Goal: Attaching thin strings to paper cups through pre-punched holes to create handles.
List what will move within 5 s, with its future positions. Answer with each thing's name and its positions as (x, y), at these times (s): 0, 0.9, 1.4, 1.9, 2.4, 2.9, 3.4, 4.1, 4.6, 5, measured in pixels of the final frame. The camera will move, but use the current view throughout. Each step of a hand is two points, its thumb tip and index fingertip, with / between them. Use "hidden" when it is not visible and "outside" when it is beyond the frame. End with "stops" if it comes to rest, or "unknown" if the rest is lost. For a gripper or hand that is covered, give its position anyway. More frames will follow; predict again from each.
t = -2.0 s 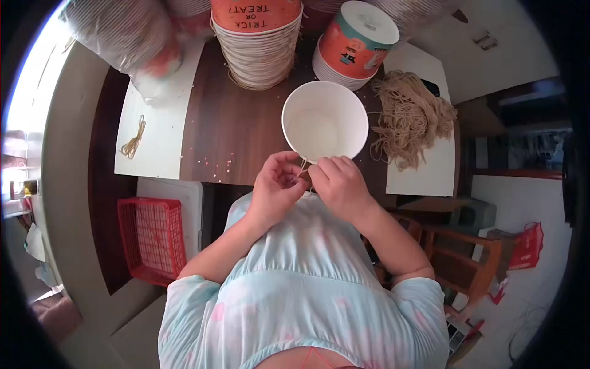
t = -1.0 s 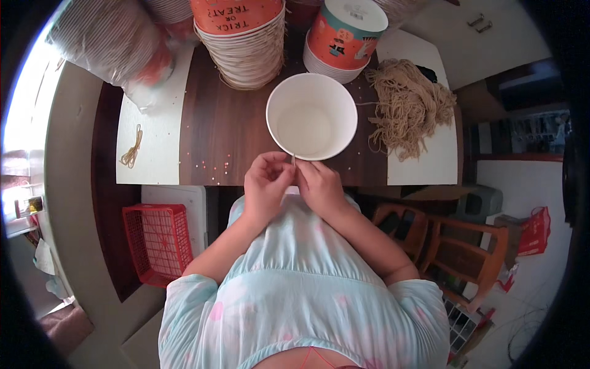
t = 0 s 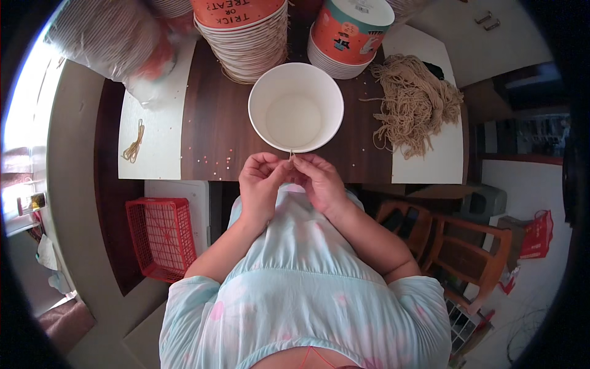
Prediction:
orange Halloween paper cup with white interior: (296, 107) (288, 110) (286, 108) (287, 109) (288, 110) (277, 112) (280, 112) (320, 119) stops
thin jute string: (291, 157) (286, 163) (290, 162) (291, 163) (291, 164) (292, 166) (298, 177) (300, 147) (307, 158) (303, 165)
left hand: (284, 161)/(275, 157) (284, 167)/(271, 157) (281, 163)/(267, 155) (287, 172)/(287, 163) (282, 171)/(282, 167) (284, 180)/(288, 185) (296, 211)/(299, 215) (256, 144)/(260, 159) (290, 162)/(296, 173) (295, 158)/(294, 145)
right hand: (300, 159)/(290, 157) (292, 170)/(290, 162) (296, 159)/(288, 159) (297, 158)/(288, 156) (301, 155)/(294, 153) (305, 155)/(312, 145) (300, 162)/(298, 157) (338, 169)/(331, 114) (324, 148)/(327, 146) (296, 183)/(284, 133)

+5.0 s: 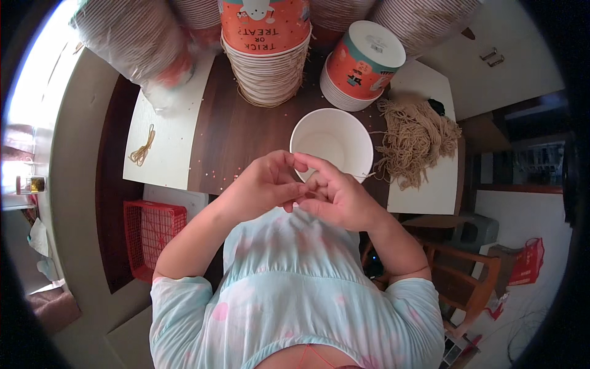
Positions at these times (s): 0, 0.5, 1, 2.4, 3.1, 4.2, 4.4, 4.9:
orange Halloween paper cup with white interior: (332, 148) (332, 148) (332, 148) (325, 165) (338, 156) (324, 157) stops
thin jute string: (311, 191) (305, 184) (307, 189) (335, 161) (333, 157) (303, 185) (304, 187) (298, 186)
left hand: (304, 184)/(303, 172) (296, 174)/(303, 171) (304, 192)/(305, 198) (298, 144)/(289, 128) (291, 154)/(293, 147) (277, 182)/(283, 183) (286, 178)/(290, 180) (278, 176)/(278, 176)
right hand: (303, 206)/(296, 161) (312, 191)/(313, 185) (312, 199)/(311, 190) (331, 130)/(330, 126) (315, 149)/(316, 148) (324, 189)/(323, 174) (320, 198)/(320, 191) (312, 179)/(309, 171)

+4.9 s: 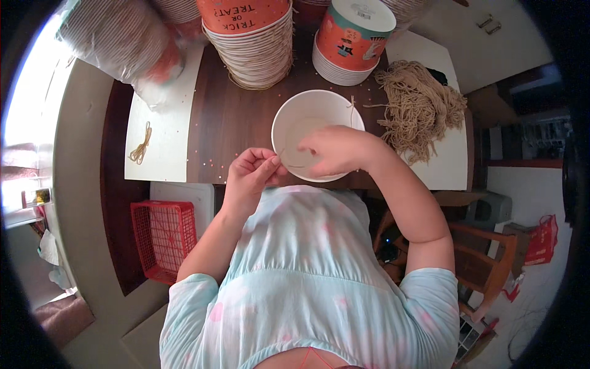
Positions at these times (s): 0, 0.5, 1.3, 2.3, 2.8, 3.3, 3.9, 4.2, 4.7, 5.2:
orange Halloween paper cup with white interior: (317, 134) (322, 134) (306, 140) (276, 116) (279, 116) (280, 119) (277, 117) (279, 120) (294, 114) (292, 123)
thin jute string: (295, 166) (287, 163) (299, 159) (281, 165) (286, 166) (286, 167) (284, 164) (288, 170) (278, 175) (283, 182)
left hand: (273, 157)/(274, 157) (288, 168)/(293, 167) (271, 180)/(271, 173) (278, 170)/(277, 167) (285, 177)/(285, 168) (281, 176)/(278, 172) (281, 174)/(279, 172) (286, 181)/(284, 179) (271, 182)/(270, 183) (247, 163)/(255, 166)
right hand: (309, 157)/(306, 150) (288, 161)/(290, 157) (288, 187)/(294, 184) (293, 164)/(281, 163) (295, 162)/(284, 162) (301, 162)/(292, 160) (304, 167)/(313, 159) (291, 181)/(292, 174) (293, 171)/(293, 166) (312, 92)/(313, 83)

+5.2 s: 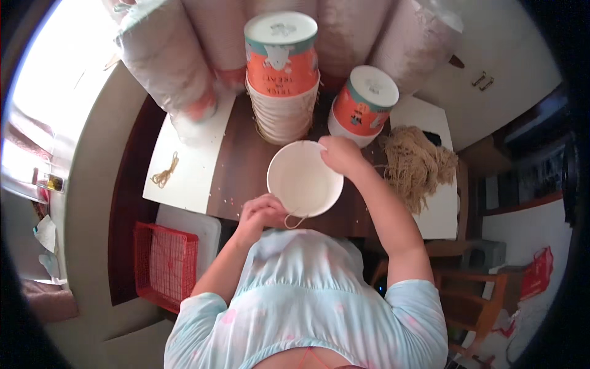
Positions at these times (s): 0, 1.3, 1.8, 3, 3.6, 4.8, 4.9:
orange Halloween paper cup with white interior: (305, 178) (276, 61) stops
orange Halloween paper cup with white interior: (365, 101) (360, 99) (378, 73) (315, 177) stops
thin jute string: hidden hidden hidden (375, 156) (376, 129) (336, 175) (336, 177)
left hand: (265, 207)/(271, 210) (262, 87)/(229, 61) (359, 133)/(326, 95) (312, 202)/(312, 193) (375, 144)/(369, 123) (327, 172)/(334, 180) (326, 175)/(335, 184)
right hand: (321, 153)/(323, 145) (342, 98)/(351, 81) (377, 75)/(391, 69) (378, 159)/(379, 157) (391, 126)/(388, 130) (346, 174)/(342, 173) (346, 177)/(344, 176)

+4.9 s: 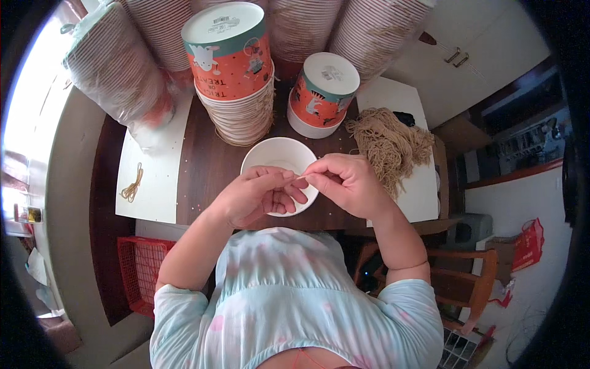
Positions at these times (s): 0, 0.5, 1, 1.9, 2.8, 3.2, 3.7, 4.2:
orange Halloween paper cup with white interior: (280, 176) (280, 176) (280, 176) (279, 177) (282, 183) (286, 197) (297, 188) (286, 169)
thin jute string: (301, 177) (309, 199) (297, 198) (317, 181) (309, 175) (312, 182) (329, 172) (331, 186)
left hand: (290, 176)/(301, 184) (299, 195)/(299, 203) (290, 194)/(296, 206) (260, 206)/(249, 185) (241, 176)/(252, 159) (251, 178)/(260, 162) (242, 161)/(260, 153) (249, 186)/(246, 169)
right hand: (311, 177)/(309, 175) (305, 206)/(294, 166) (304, 199)/(305, 195) (316, 181)/(318, 178) (315, 175)/(317, 175) (318, 178)/(321, 177) (336, 171)/(337, 169) (327, 181)/(329, 180)

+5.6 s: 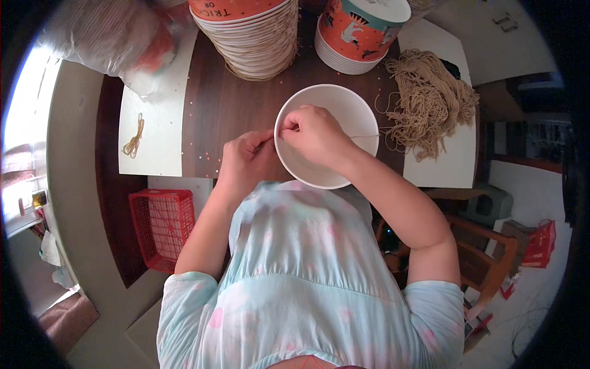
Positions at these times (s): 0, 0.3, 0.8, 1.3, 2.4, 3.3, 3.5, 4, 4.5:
orange Halloween paper cup with white interior: (326, 137) (327, 126) (326, 97) (320, 94) (303, 90) (253, 97) (254, 97) (246, 105) (248, 103)
thin jute string: (358, 137) (357, 128) (276, 140) (292, 148) (294, 147) (273, 152) stops
left hand: (271, 143)/(274, 133) (276, 145)/(275, 142) (259, 160)/(261, 158) (281, 161)/(288, 157) (290, 152)/(288, 150) (269, 157)/(266, 155) (272, 157)/(266, 154) (265, 156)/(269, 159) (266, 157)/(270, 158)
right hand: (285, 134)/(287, 135) (287, 150)/(285, 134) (325, 149)/(335, 143) (295, 186)/(292, 177) (303, 152)/(307, 152) (281, 156)/(280, 150) (282, 153)/(279, 147) (270, 163)/(257, 161) (277, 151)/(265, 151)

